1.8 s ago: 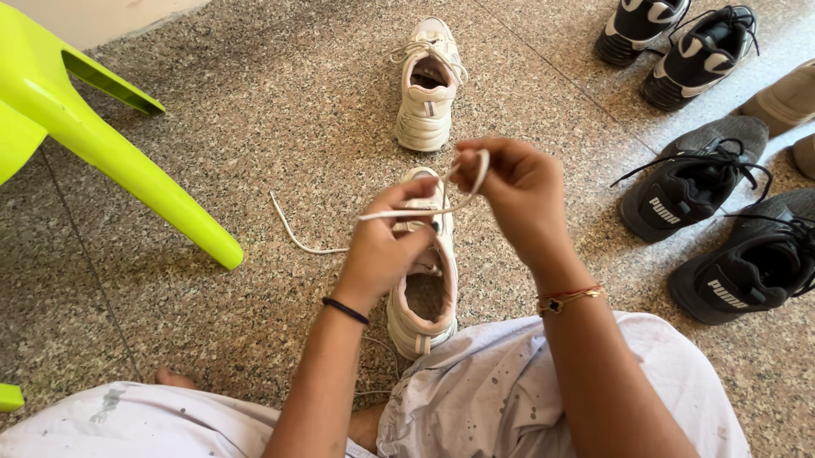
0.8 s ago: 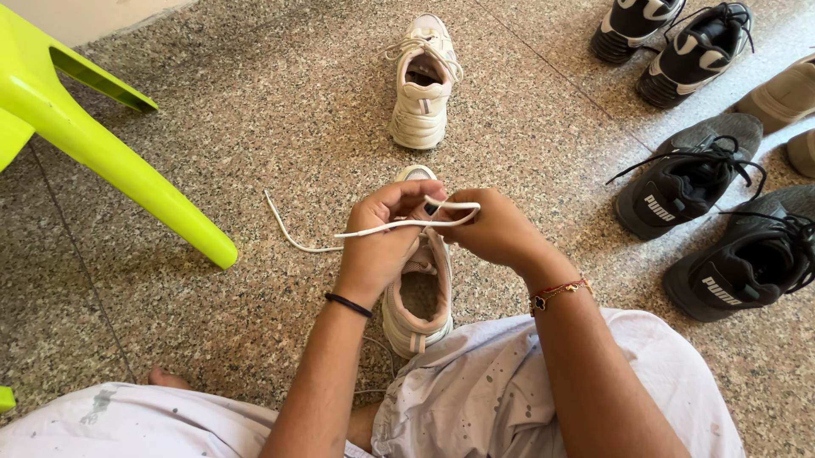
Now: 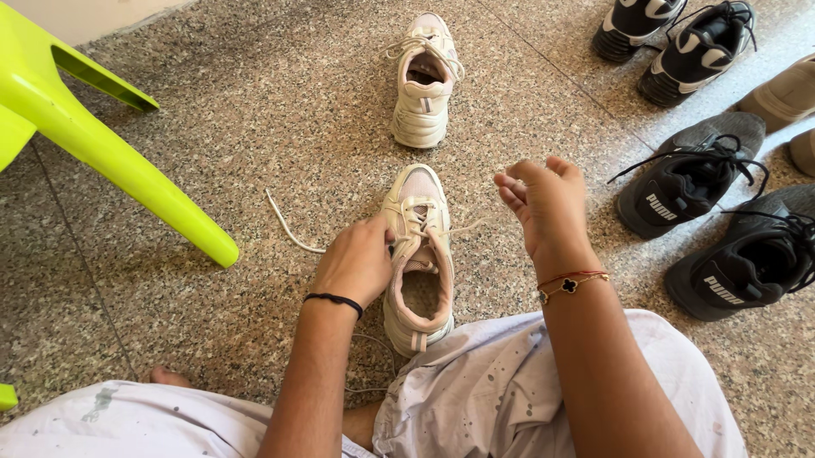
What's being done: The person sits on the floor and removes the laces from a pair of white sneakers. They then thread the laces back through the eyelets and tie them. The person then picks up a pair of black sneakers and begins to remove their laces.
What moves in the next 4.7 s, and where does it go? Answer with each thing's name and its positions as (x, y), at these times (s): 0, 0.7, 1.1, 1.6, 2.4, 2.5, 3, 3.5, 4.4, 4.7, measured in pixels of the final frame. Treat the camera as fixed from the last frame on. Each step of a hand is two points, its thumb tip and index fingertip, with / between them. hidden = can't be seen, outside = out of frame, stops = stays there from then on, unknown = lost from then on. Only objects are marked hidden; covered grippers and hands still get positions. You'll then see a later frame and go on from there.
white shoelace: (425, 228) (419, 226) (399, 224) (392, 231) (426, 206) (429, 212) (413, 234) stops
left hand: (383, 246)/(385, 237) (401, 214)/(386, 204) (397, 206)/(401, 159) (369, 185)/(383, 153) (418, 226)/(424, 236) (427, 241)/(425, 241) (415, 253)/(424, 240) (423, 252)/(435, 241) (437, 245)/(414, 247) (440, 242)/(426, 237)
right hand: (517, 169)/(548, 158) (469, 179)/(464, 174) (403, 235)/(399, 216) (391, 246)/(395, 267) (447, 161)/(443, 171) (446, 161)/(441, 171) (444, 244)/(459, 245) (445, 251)/(453, 252) (449, 243)/(455, 249) (455, 238)/(456, 244)

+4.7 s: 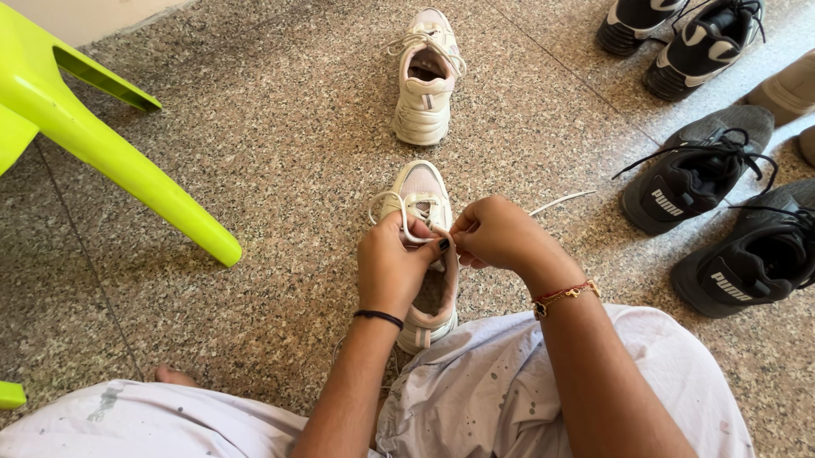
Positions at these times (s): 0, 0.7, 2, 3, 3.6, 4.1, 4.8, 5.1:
white shoelace: (415, 233) (447, 210) (444, 196) (452, 238) (449, 238) (449, 237) (435, 221) (417, 203)
left hand: (441, 241)/(426, 236) (441, 216)/(443, 204) (410, 201)/(410, 163) (431, 238)/(440, 222) (427, 234)/(430, 220) (417, 236)/(426, 219) (405, 196)/(414, 174) (401, 193)/(417, 189)
right hand: (455, 237)/(457, 243) (466, 178)/(458, 182) (452, 172)/(463, 174) (528, 272)/(531, 280) (466, 258)/(455, 237) (469, 243)/(463, 246) (456, 185)/(427, 156) (434, 222)/(426, 241)

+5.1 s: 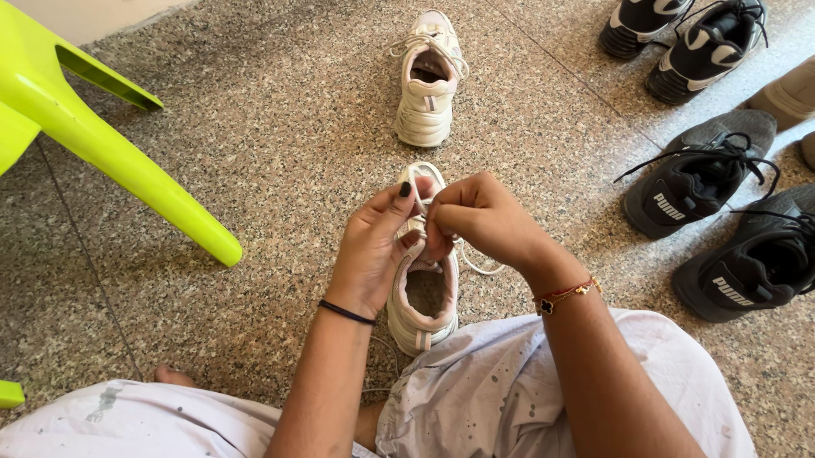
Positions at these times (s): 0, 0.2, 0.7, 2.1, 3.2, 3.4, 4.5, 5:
white shoelace: (422, 204) (423, 200) (422, 208) (420, 232) (431, 232) (433, 231) (384, 235) (378, 230)
left hand: (405, 193)/(422, 189) (386, 185)/(398, 179) (404, 197)/(411, 184) (411, 239)/(405, 240) (402, 245)/(410, 236) (403, 244)/(406, 237) (214, 136)/(231, 160) (198, 123)/(242, 126)
right hand: (439, 222)/(431, 241) (460, 206)/(457, 226) (457, 199)/(442, 175) (440, 238)/(445, 237) (450, 205)/(453, 199) (457, 201)/(463, 200) (462, 216)/(450, 186) (471, 227)/(456, 211)

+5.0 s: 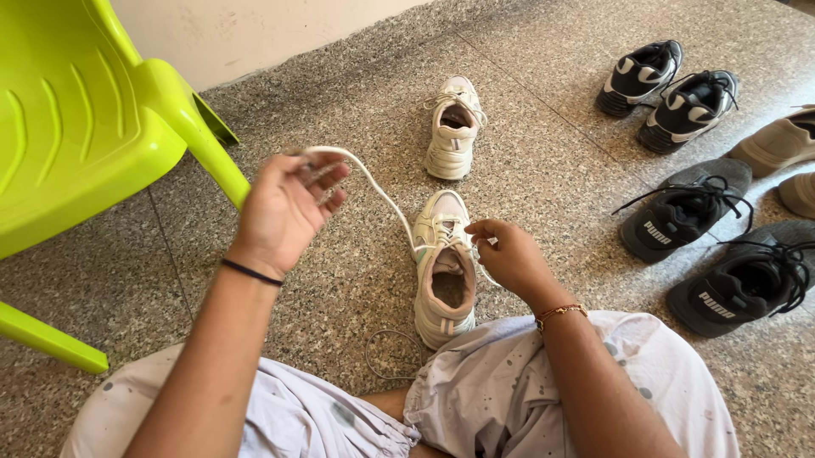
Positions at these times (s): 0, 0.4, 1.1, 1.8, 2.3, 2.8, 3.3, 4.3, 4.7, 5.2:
white shoelace: (415, 235) (439, 247) (442, 238) (448, 228) (460, 213) (463, 222) (458, 232) (450, 243) (451, 238) (457, 233)
left hand: (298, 154)/(326, 158) (420, 240)/(403, 214) (412, 218)/(411, 224) (431, 222)/(449, 203) (439, 218)/(453, 231) (438, 201)/(463, 213) (435, 217)/(433, 210) (429, 250)/(432, 244) (435, 230)/(432, 225) (457, 231)/(453, 225)
right hand: (483, 244)/(470, 232) (477, 266)/(471, 246) (473, 226)/(463, 218) (461, 203)/(445, 238) (513, 167)/(480, 191) (495, 183)/(478, 199) (503, 188)/(503, 206) (485, 233)/(474, 222) (466, 230)/(463, 229) (465, 222)/(465, 208)

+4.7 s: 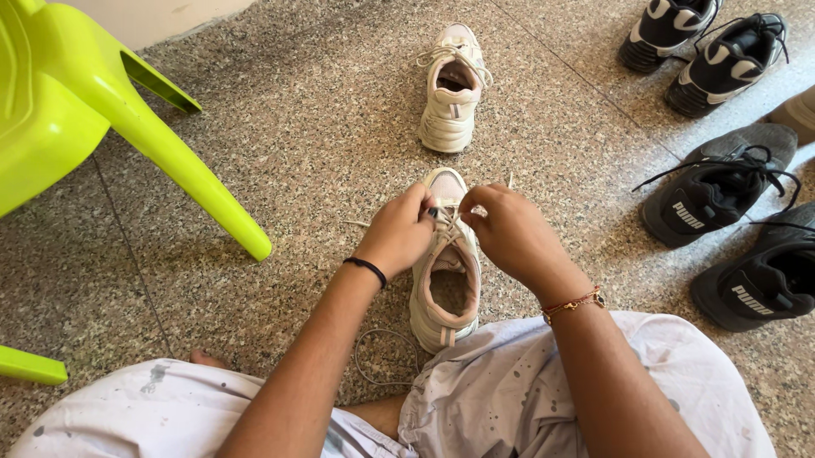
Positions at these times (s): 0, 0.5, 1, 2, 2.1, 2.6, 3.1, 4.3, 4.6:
white shoelace: (450, 224) (457, 219) (446, 222) (456, 222) (456, 219) (449, 223) (449, 221) (443, 239) (441, 236)
left hand: (431, 214)/(428, 207) (457, 217)/(452, 209) (437, 209)/(438, 198) (436, 208)/(431, 201) (436, 213)/(434, 206) (435, 207)/(429, 204) (427, 211)/(441, 198) (417, 243)/(408, 245) (423, 228)/(403, 243)
right hand: (467, 216)/(465, 214) (467, 207)/(467, 190) (445, 237)/(451, 186) (530, 198)/(528, 184) (542, 198)/(541, 185) (477, 238)/(466, 216) (468, 220)/(471, 225) (466, 271)/(484, 253) (469, 253)/(485, 262)

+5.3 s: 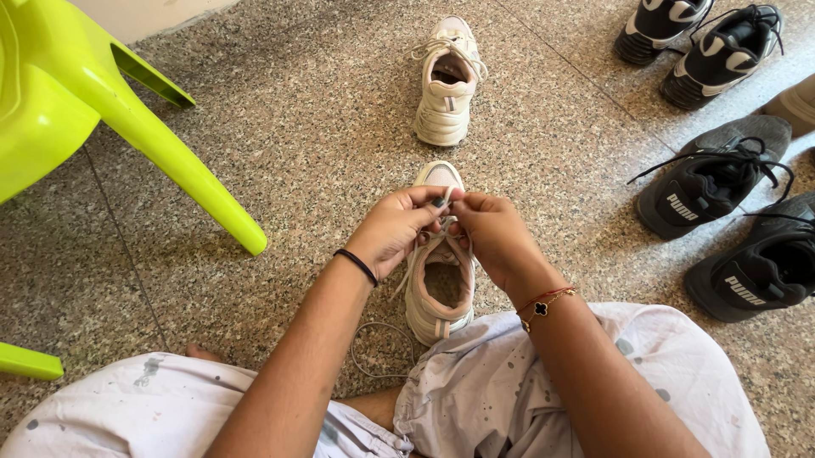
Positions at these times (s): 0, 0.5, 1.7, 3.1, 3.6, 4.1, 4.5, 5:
white sneaker: (439, 256) (439, 256) (439, 256) (439, 256) (439, 256) (433, 255) (414, 255) (388, 127)
white shoelace: (444, 214) (445, 212) (437, 213) (438, 233) (438, 243) (438, 229) (413, 226) (413, 226)
left hand: (442, 207)/(456, 196) (432, 212)/(437, 203) (430, 218)/(419, 216) (397, 238)/(376, 229) (391, 245)/(372, 238) (423, 257)/(392, 238) (388, 262)/(390, 273) (374, 172)/(331, 121)
right hand: (452, 200)/(439, 201) (448, 216)/(446, 206) (452, 217)/(443, 180) (470, 188)/(472, 213) (468, 217)/(473, 226) (487, 191)/(485, 210) (419, 262)/(447, 248) (400, 214)/(435, 143)

